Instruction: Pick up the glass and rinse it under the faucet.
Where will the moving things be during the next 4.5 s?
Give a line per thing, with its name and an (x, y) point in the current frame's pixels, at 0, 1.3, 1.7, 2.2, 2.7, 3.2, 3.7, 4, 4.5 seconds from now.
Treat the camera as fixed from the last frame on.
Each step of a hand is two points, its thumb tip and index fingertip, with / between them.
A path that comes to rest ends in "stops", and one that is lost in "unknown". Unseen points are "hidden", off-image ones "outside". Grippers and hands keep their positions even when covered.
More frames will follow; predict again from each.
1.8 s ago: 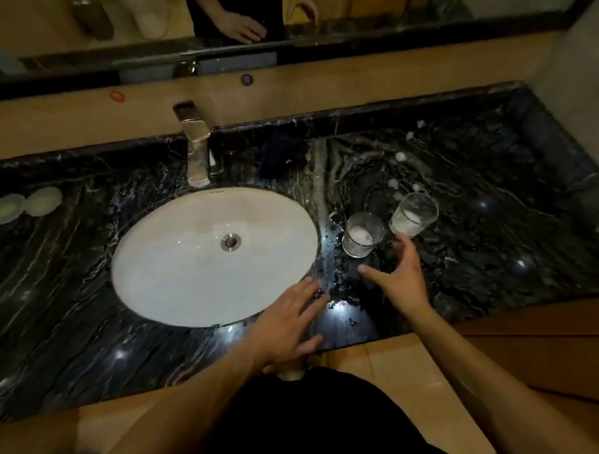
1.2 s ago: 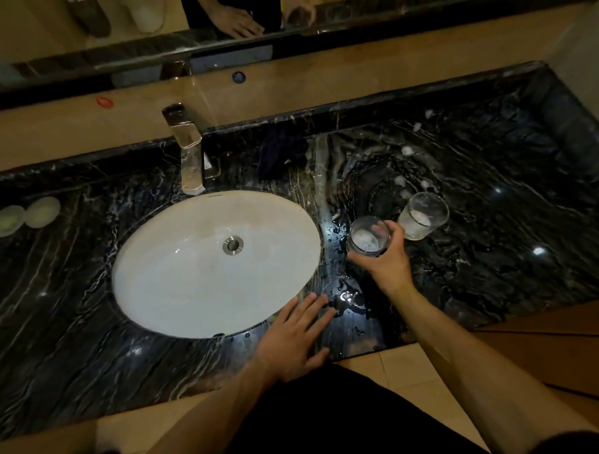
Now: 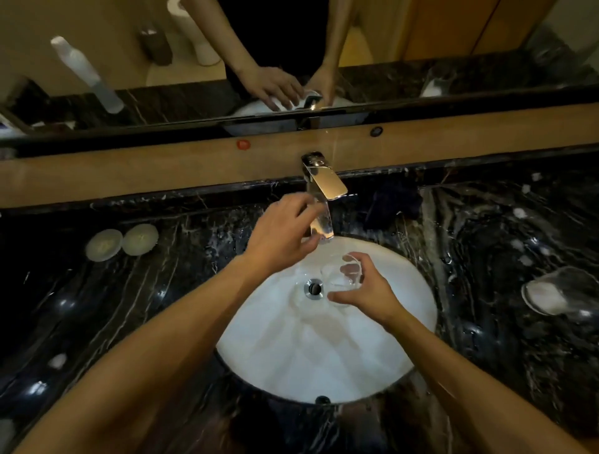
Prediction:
clear drinking glass: (343, 274) (328, 250) (330, 256) (328, 264) (325, 258) (312, 267) (326, 275) (311, 260) (328, 273)
left hand: (316, 235)/(318, 208) (335, 186)/(332, 170) (264, 218)/(253, 200) (211, 299)/(180, 284) (210, 302)/(181, 285) stops
right hand: (326, 295)/(343, 257) (316, 270)/(331, 231) (317, 276)/(331, 237) (313, 277)/(331, 239) (308, 270)/(330, 237) (300, 282)/(318, 246) (315, 286)/(324, 251) (297, 276)/(316, 240) (318, 282)/(324, 252)

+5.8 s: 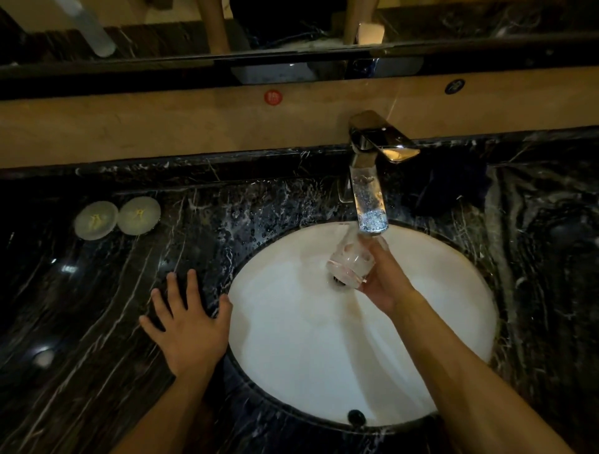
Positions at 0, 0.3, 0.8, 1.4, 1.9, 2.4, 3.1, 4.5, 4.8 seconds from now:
clear drinking glass: (355, 257) (352, 253) (377, 250) (356, 268) (364, 280) (359, 240) (345, 255) (373, 243) (350, 247)
right hand: (355, 234)/(354, 234) (363, 231)/(341, 240) (384, 232)/(356, 239) (336, 277)/(356, 243) (352, 284)/(354, 252) (337, 252)/(368, 215) (336, 279)/(343, 231) (351, 259)/(377, 219) (331, 265)/(355, 225)

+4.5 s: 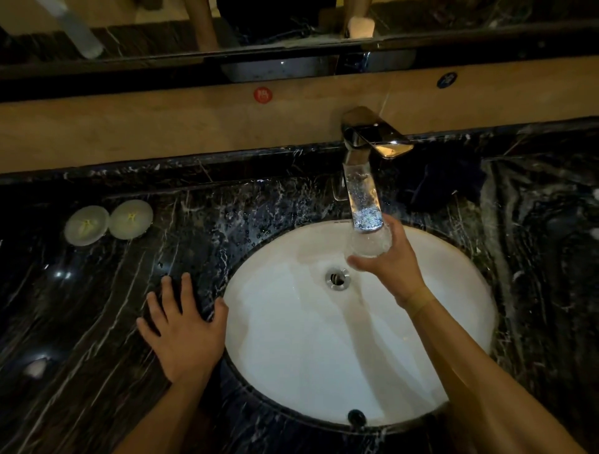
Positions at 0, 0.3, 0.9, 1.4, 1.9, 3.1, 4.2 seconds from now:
clear drinking glass: (369, 241) (345, 245) (354, 238) (345, 301) (336, 299) (353, 253) (353, 262)
right hand: (347, 258)/(372, 217) (327, 264)/(350, 223) (336, 256)/(361, 214) (335, 291)/(341, 280) (333, 266)/(331, 282) (333, 251)/(357, 220) (337, 261)/(357, 233)

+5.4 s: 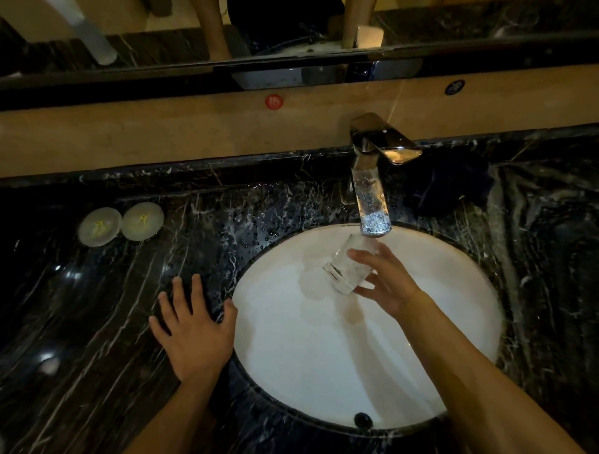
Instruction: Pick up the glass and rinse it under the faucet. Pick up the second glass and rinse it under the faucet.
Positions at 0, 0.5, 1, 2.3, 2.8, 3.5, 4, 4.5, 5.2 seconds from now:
clear drinking glass: (351, 263) (358, 258) (395, 285) (466, 350) outside (590, 324) (580, 332) stops
left hand: (227, 303)/(193, 280) (228, 303)/(193, 280) (227, 303)/(194, 278) (412, 242)/(412, 174) (560, 445)/(562, 380) outside/(571, 379) (589, 450)/(565, 380) outside/(570, 387) (505, 380)/(508, 325)
right hand: (345, 256)/(356, 241) (371, 240)/(341, 268) (412, 267)/(386, 289) (500, 337)/(468, 338) outside outside outside outside (597, 312)/outside

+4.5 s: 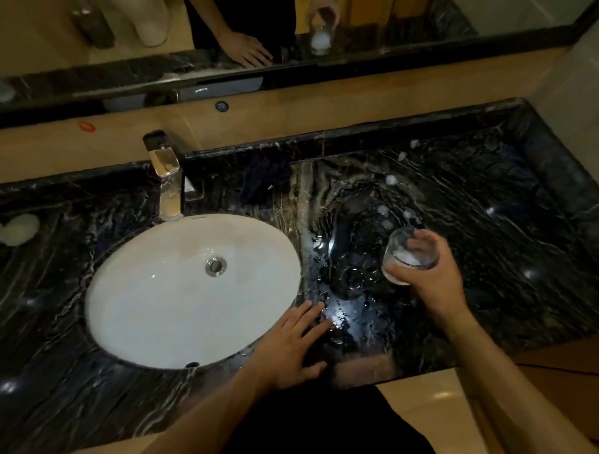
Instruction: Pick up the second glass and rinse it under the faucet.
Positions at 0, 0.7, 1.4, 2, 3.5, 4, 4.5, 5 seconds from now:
clear drinking glass: (409, 256) (304, 234) (211, 226) (195, 228) (207, 229) (192, 232) (193, 247) (194, 240)
chrome faucet lever: (162, 154) (162, 154) (176, 161) (171, 155) (174, 148) stops
left hand: (327, 364)/(330, 318) (256, 312)/(266, 274) (177, 183)/(174, 142) (172, 164)/(172, 136) (90, 303)/(65, 281) stops
right hand: (384, 268)/(411, 234) (271, 251)/(300, 210) (187, 243)/(202, 207) (174, 245)/(185, 206) (181, 241)/(203, 210) (168, 246)/(183, 213) (172, 261)/(181, 229) (180, 226)/(188, 223)

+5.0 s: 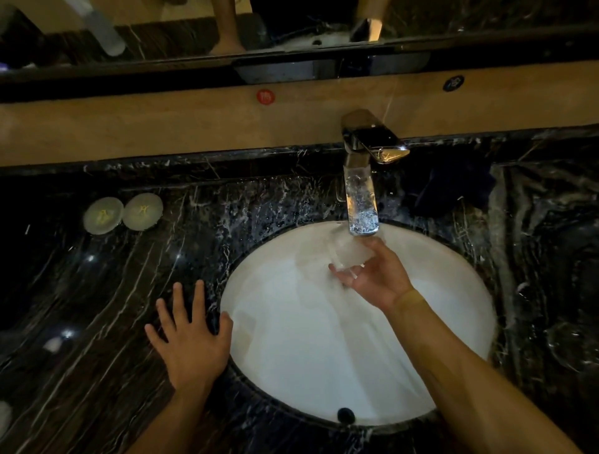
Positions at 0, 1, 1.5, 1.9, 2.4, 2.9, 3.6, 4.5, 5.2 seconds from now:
clear drinking glass: (350, 255) (376, 257) (347, 267) (356, 273) (366, 252) (360, 246) (348, 264) (352, 261) (354, 239)
right hand: (354, 240)/(350, 234) (382, 241)/(350, 237) (333, 274)/(342, 239) (339, 281)/(355, 244) (350, 273)/(369, 229) (341, 264)/(366, 221) (334, 283)/(349, 236) (335, 267)/(360, 236) (367, 224)/(346, 230)

